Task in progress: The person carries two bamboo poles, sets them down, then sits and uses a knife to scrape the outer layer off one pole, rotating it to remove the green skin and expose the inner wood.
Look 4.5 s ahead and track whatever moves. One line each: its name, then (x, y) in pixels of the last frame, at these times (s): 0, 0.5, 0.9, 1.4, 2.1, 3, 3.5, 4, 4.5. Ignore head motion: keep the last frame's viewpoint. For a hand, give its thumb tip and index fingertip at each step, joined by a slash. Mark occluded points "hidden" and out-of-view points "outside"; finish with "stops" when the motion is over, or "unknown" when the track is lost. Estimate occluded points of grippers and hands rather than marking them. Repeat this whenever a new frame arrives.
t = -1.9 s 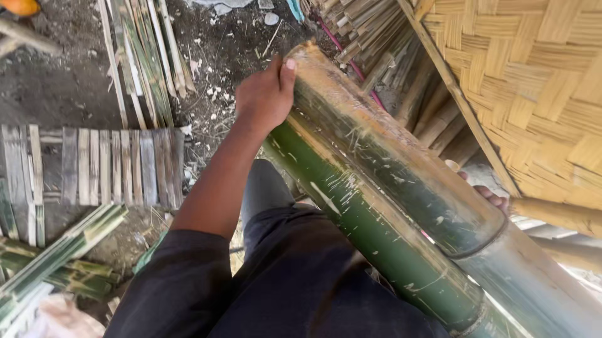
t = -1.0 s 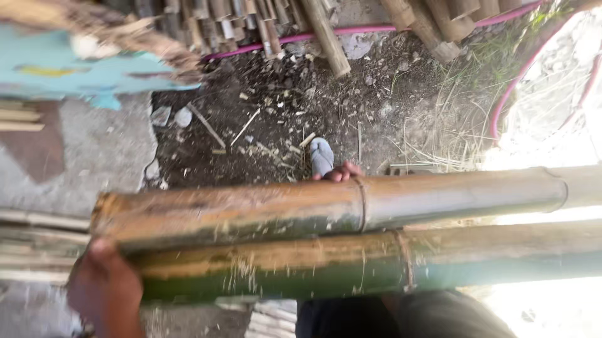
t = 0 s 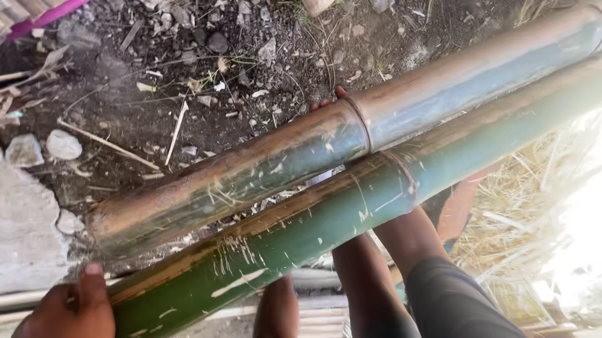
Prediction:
tan and green bamboo pole: (357, 127) (304, 74) (274, 98) (218, 143) (261, 253) (333, 322) (307, 284) (279, 308) outside
green bamboo pole: (367, 192) (335, 156) outside stops
long knife with dark handle: hidden (421, 256) (421, 256) (421, 256) (421, 256) (421, 256) (339, 276) (364, 273) (413, 315)
left hand: (97, 261)/(86, 293) (132, 207)/(127, 208) (132, 159)/(103, 150) (96, 199)/(94, 202) outside outside (242, 325)/(240, 307) (248, 334)/(247, 318) outside
right hand: (341, 63)/(318, 69) (337, 159)/(325, 157) (296, 210)/(292, 202) (231, 229)/(238, 214) (234, 310)/(238, 269) outside/(300, 331) (335, 300)/(345, 296) (346, 300)/(355, 300) outside

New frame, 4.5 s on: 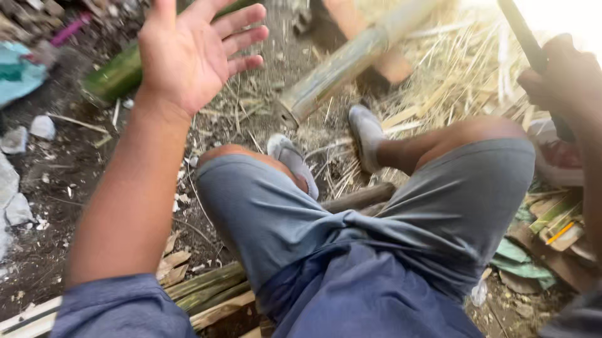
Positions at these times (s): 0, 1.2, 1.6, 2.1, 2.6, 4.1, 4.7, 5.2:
tan and green bamboo pole: (362, 52) (362, 52) (362, 52) (362, 52) (362, 52) (377, 68) (377, 62) (381, 60)
long knife with dark handle: (527, 39) (401, 22) (391, 38) (400, 61) (463, 17) (342, 120) (368, 78) (320, 163)
left hand: outside (328, 233)/(326, 223) (355, 250)/(344, 248) (339, 284)/(338, 272) (310, 110)/(301, 105) (311, 163)/(302, 147) (317, 155)/(307, 143) (317, 158)/(309, 145)
right hand: (528, 76)/(538, 63) (427, 62)/(438, 41) (420, 78)/(433, 61) (415, 99)/(424, 80) (477, 40)/(490, 31) (391, 119)/(394, 121) (401, 89)/(405, 96) (394, 109)/(392, 114)

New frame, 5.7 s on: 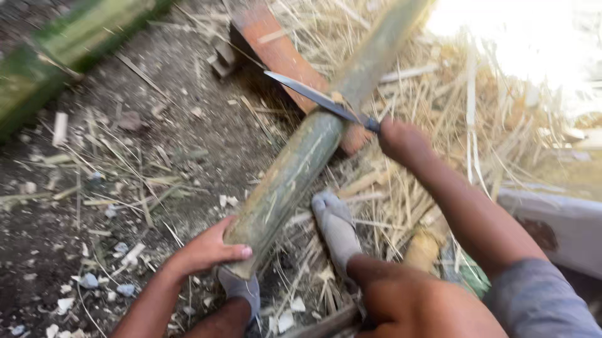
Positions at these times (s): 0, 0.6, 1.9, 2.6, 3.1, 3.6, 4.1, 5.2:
long knife with dark handle: (322, 100) (292, 141) (260, 222) (375, 93) (247, 237) (295, 118) (295, 115) (380, 87)
left hand: (245, 254)/(243, 218) (251, 267)/(230, 214) (243, 275)/(230, 226) (248, 281)/(226, 226) (236, 273)/(206, 211) (243, 272)/(213, 213) (244, 271)/(212, 216) (236, 276)/(208, 222)
right hand: (372, 139)/(377, 143) (348, 170)/(355, 174) (345, 172)/(351, 174) (410, 133)/(418, 140) (337, 194)/(332, 187) (348, 166)/(351, 168) (354, 160)/(357, 163) (388, 134)/(397, 134)

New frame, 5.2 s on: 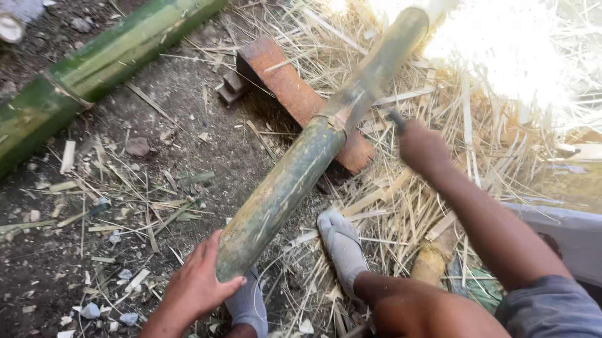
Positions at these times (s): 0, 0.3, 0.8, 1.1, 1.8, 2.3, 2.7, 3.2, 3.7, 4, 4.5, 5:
tan and green bamboo pole: (327, 131) (320, 141) (326, 134) (314, 145) (314, 158) (314, 168) (314, 166) (323, 154) (332, 167) (334, 162) (332, 165) (337, 154)
long knife with dark handle: (376, 96) (308, 117) (284, 155) (408, 80) (370, 138) (277, 212) (314, 143) (378, 112) (293, 244) (292, 195) (290, 228) (370, 98)
left hand: (241, 282)/(212, 229) (241, 285)/(210, 232) (241, 285)/(213, 233) (220, 300)/(193, 245) (232, 307)/(203, 249) (239, 313)/(207, 254) (243, 305)/(209, 247) (242, 300)/(214, 244) (267, 314)/(235, 270) (268, 310)/(234, 261) (270, 305)/(238, 258) (269, 294)/(240, 244)
right hand: (386, 140)/(394, 140) (354, 177)/(357, 180) (353, 181)/(351, 182) (412, 127)/(418, 130) (403, 183)/(411, 174) (341, 219)/(350, 216) (347, 202)/(358, 200) (387, 159)/(395, 162) (359, 218)/(360, 214) (362, 207)/(366, 207) (362, 201)/(365, 199) (380, 155)/(388, 155)

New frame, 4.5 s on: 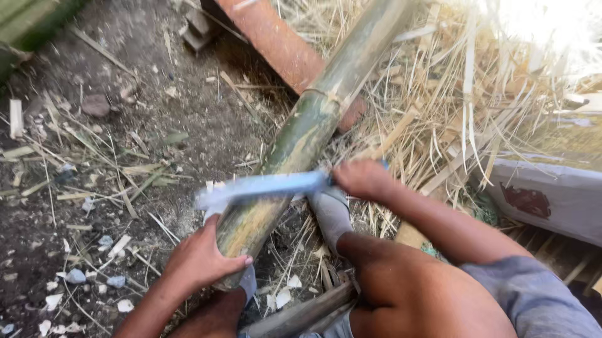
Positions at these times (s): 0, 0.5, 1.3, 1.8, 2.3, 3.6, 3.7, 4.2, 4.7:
tan and green bamboo pole: (315, 117) (320, 105) (323, 95) (328, 106) (326, 104) (319, 110) (316, 106) (317, 110) (319, 111)
long knife with dark handle: (273, 186) (360, 36) (382, 54) (328, 96) (278, 183) (314, 77) (306, 83) (271, 171) (353, 100)
left hand: (251, 263)/(217, 217) (249, 253)/(219, 204) (243, 234)/(230, 198) (246, 258)/(217, 205) (248, 257)/(219, 204) (248, 254)/(225, 202) (247, 249)/(228, 200) (245, 254)/(233, 209) (236, 244)/(247, 211)
right hand: (348, 157)/(352, 154) (369, 105)/(379, 106) (389, 106)/(401, 105) (367, 142)/(374, 141) (345, 156)/(356, 154) (352, 134)/(356, 133) (353, 129)/(362, 127) (343, 151)/(349, 148) (381, 142)/(392, 135)

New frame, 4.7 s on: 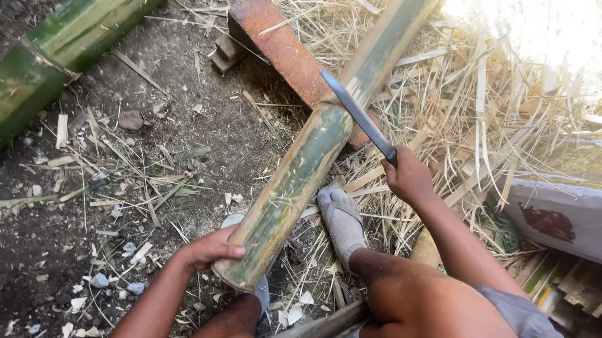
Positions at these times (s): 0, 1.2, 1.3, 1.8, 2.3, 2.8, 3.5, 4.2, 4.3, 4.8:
tan and green bamboo pole: (326, 127) (334, 114) (332, 113) (336, 102) (334, 102) (339, 104) (345, 106) (340, 103) stops
long knife with dark handle: (360, 117) (303, 169) (343, 102) (316, 127) (318, 138) (390, 98) (313, 185) (311, 146) (322, 135) (388, 77)
left hand: (241, 253)/(254, 222) (258, 257)/(233, 208) (260, 254)/(235, 205) (264, 247)/(240, 201) (259, 241)/(241, 203) (253, 248)/(221, 194) (264, 254)/(230, 203) (260, 250)/(229, 202) (260, 252)/(230, 204) (257, 248)/(234, 206)
right hand: (388, 158)/(399, 152) (363, 173)/(374, 165) (372, 147)/(386, 147) (369, 147)/(381, 148) (374, 140)/(383, 142) (403, 144)/(415, 141) (374, 163)/(388, 161) (372, 151)/(384, 151) (374, 150)/(387, 151) (396, 124)/(405, 132)

